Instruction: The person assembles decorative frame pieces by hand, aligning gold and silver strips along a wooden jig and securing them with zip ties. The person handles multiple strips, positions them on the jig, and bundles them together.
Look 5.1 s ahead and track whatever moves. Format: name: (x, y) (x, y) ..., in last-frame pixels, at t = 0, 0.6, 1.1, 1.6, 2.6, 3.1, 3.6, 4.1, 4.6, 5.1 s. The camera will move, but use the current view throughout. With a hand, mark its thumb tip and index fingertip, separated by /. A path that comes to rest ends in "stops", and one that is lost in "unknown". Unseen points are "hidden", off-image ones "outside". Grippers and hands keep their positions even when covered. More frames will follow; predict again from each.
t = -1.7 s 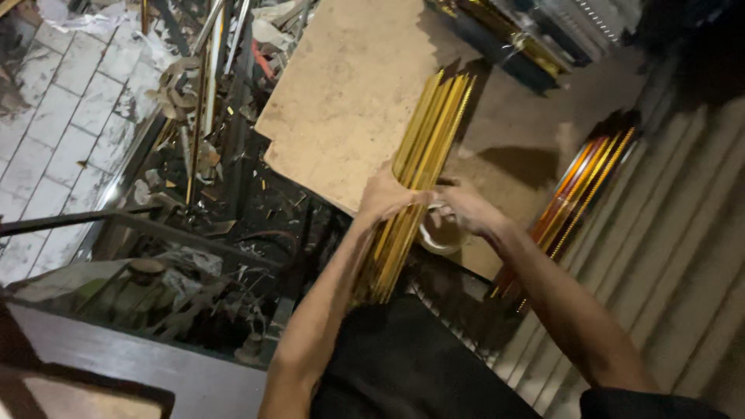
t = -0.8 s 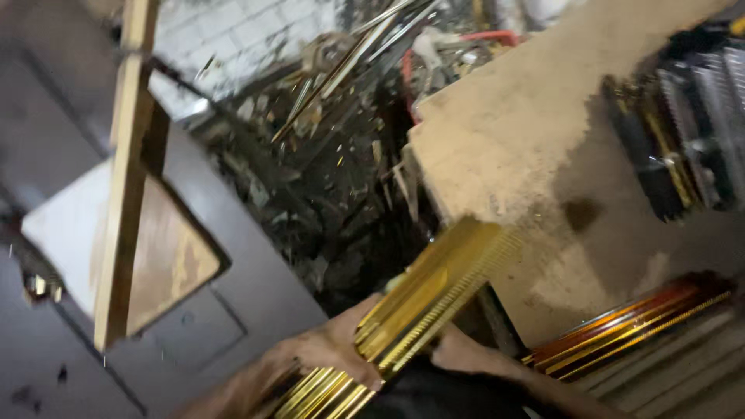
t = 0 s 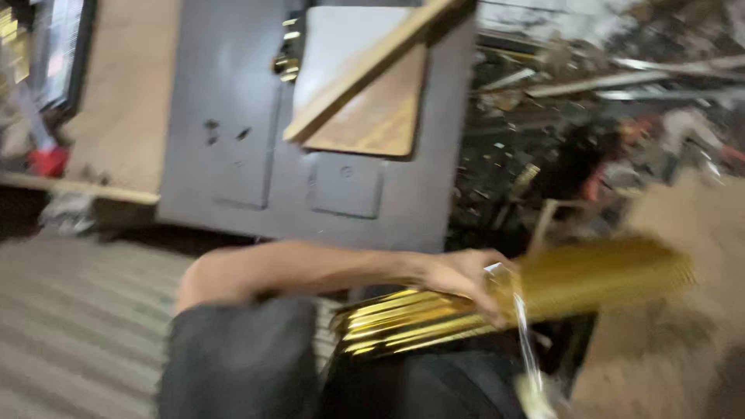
bundle of gold frame strips: (512, 297) (482, 363) (526, 255) (575, 282) (638, 284) (681, 291) (690, 309) outside outside hidden
yellowish roll of clear tape: (536, 398) (554, 342) hidden hidden (690, 375) (712, 416) (701, 396) stops
left hand: (496, 331)/(508, 278) (467, 375)/(503, 329) (479, 263)/(517, 257) (592, 263)/(591, 257) (718, 302)/(694, 285) outside (658, 329)/(663, 282) outside outside outside
right hand: (527, 349)/(555, 310) (592, 395)/(551, 359) (568, 322)/(584, 267) (715, 348)/(672, 292) (700, 357)/(719, 380) (727, 401)/outside outside outside outside outside

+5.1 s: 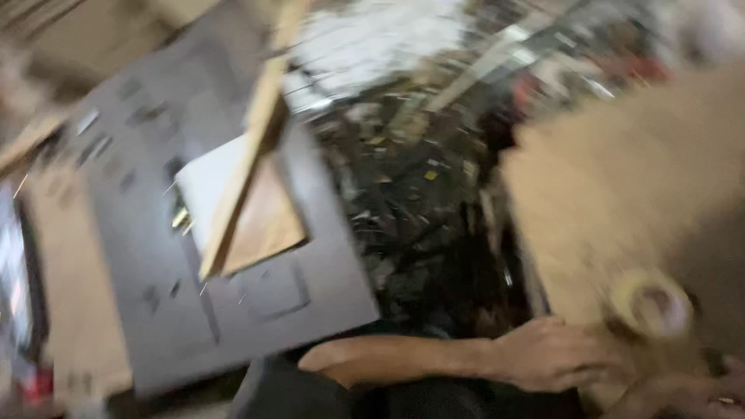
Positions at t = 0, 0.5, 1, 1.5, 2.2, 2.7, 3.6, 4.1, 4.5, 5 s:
bundle of silver frame strips: (16, 274) (16, 274) (16, 274) (47, 272) (101, 287) (117, 269) (101, 291) (115, 287) (114, 291) (108, 289)
small black and gold triangular offcut: (176, 289) (176, 289) (176, 289) (176, 289) (176, 289) (176, 289) (176, 289) (136, 304) (104, 317) (91, 324)
left hand: (607, 378)/(626, 359) (291, 328)/(283, 321) (45, 315)/(7, 319) (76, 296)/(70, 302) (120, 322)/(135, 332) (143, 340)/(105, 341) (129, 331)/(80, 340) (142, 332)/(94, 343) (138, 336)/(96, 339) (132, 338)/(97, 340)
right hand: (718, 370)/(741, 369) (377, 214)/(377, 204) (341, 236)/(348, 227) (352, 233)/(362, 231) (350, 232)/(361, 227) (346, 235)/(356, 229) (287, 277)/(292, 270) (191, 294)/(180, 276) (119, 319)/(104, 309) (98, 323)/(96, 316)

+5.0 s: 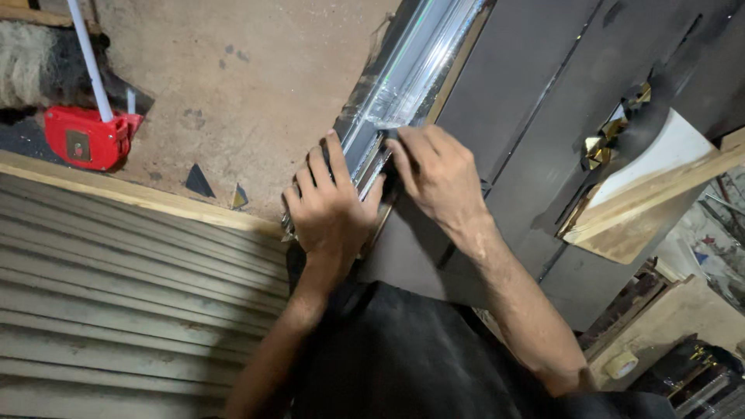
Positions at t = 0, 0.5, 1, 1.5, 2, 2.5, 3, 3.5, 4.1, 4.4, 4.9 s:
small black and gold triangular offcut: (388, 135) (401, 109) (399, 98) (410, 88) (410, 89) (410, 91) (411, 93) hidden hidden hidden hidden
left hand: (377, 177)/(325, 132) (378, 177)/(326, 132) (378, 175)/(326, 133) (382, 170)/(327, 128) (382, 171)/(327, 124) (382, 172)/(329, 122) (379, 171)/(328, 122) (380, 172)/(328, 121) (375, 171)/(327, 119) (381, 172)/(327, 116) (367, 169)/(332, 115)
right hand: (392, 141)/(399, 127) (397, 122)/(415, 120) (396, 102)/(420, 106) (408, 93)/(426, 94) (412, 73)/(434, 78) (400, 91)/(416, 89) (403, 101)/(420, 96) (390, 99)/(412, 94) (380, 122)/(399, 115) (374, 112)/(395, 112) (374, 134)/(389, 131)

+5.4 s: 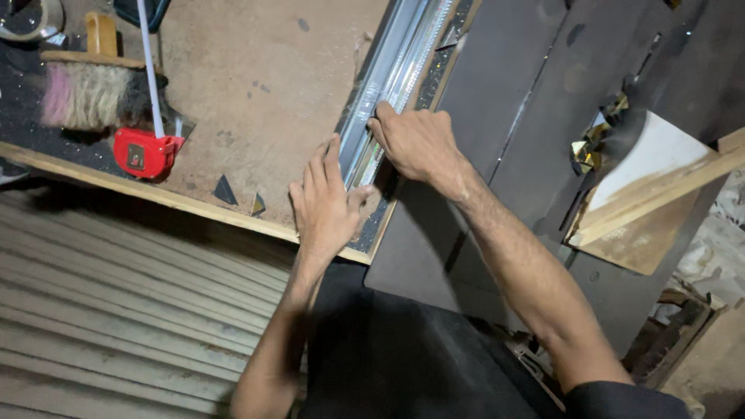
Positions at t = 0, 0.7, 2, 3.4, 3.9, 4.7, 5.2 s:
left hand: (370, 188)/(331, 138) (373, 184)/(330, 142) (367, 187)/(336, 120) (341, 144)/(323, 122) (349, 147)/(327, 125) (362, 153)/(338, 131) (365, 149)/(343, 126)
right hand: (370, 122)/(388, 120) (372, 145)/(385, 141) (365, 154)/(378, 151) (357, 148)/(384, 109) (361, 131)/(376, 121) (387, 128)/(395, 110) (408, 119)/(404, 124)

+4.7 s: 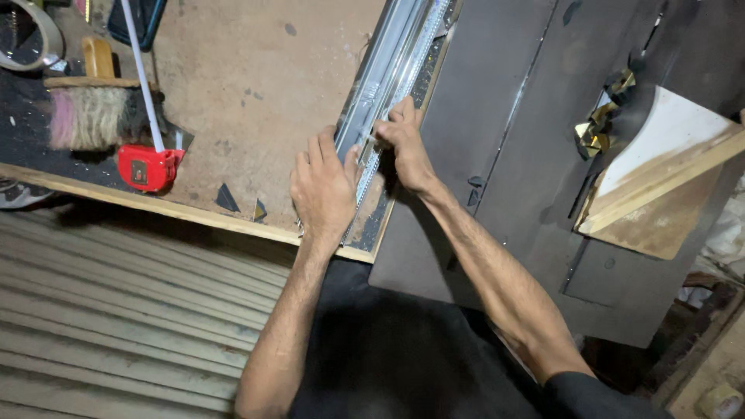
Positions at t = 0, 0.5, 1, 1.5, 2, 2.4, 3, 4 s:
bundle of silver frame strips: (383, 87) (385, 88) (383, 97) (384, 96) (381, 93) (379, 72) (350, 82) (371, 75)
small black and gold triangular offcut: hidden hidden (413, 125) (416, 143) (420, 163) hidden hidden hidden
left hand: (356, 151)/(331, 131) (359, 146)/(336, 126) (367, 147)/(352, 126) (379, 154)/(355, 121) (389, 168)/(345, 117) (369, 167)/(336, 113) (325, 105)/(317, 97) (362, 126)/(333, 148)
right hand: (380, 124)/(387, 104) (400, 113)/(396, 118) (413, 141)/(418, 118) (403, 140)/(415, 128) (401, 164)/(408, 153) (490, 207)/(490, 192) (500, 258)/(507, 249) (505, 257)/(515, 252)

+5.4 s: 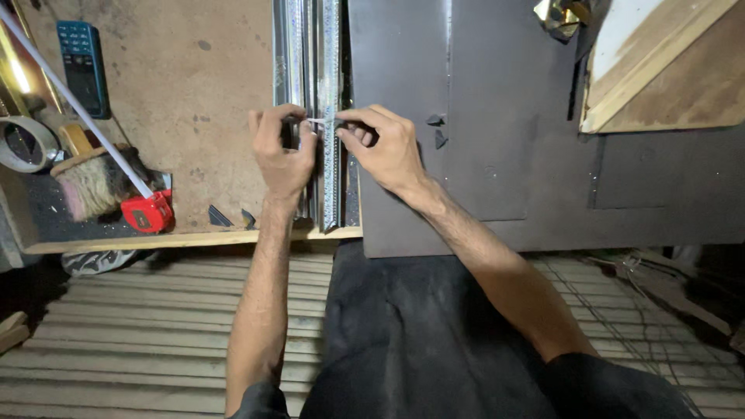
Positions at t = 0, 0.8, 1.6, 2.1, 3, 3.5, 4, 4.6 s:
bundle of silver frame strips: (310, 93) (317, 88) (317, 88) (318, 88) (315, 83) (330, 84) (320, 60) (294, 39)
left hand: (306, 124)/(295, 108) (354, 170)/(302, 127) (356, 170)/(304, 120) (356, 170)/(306, 119) (355, 164)/(313, 130) (371, 170)/(343, 139) (362, 154)/(302, 116) (340, 146)/(281, 115)
right hand: (346, 132)/(343, 112) (337, 126)/(335, 107) (332, 130)/(327, 113) (336, 124)/(328, 111) (325, 117)/(327, 110) (321, 113)/(326, 108) (330, 118)/(331, 131) (305, 137)/(305, 127)

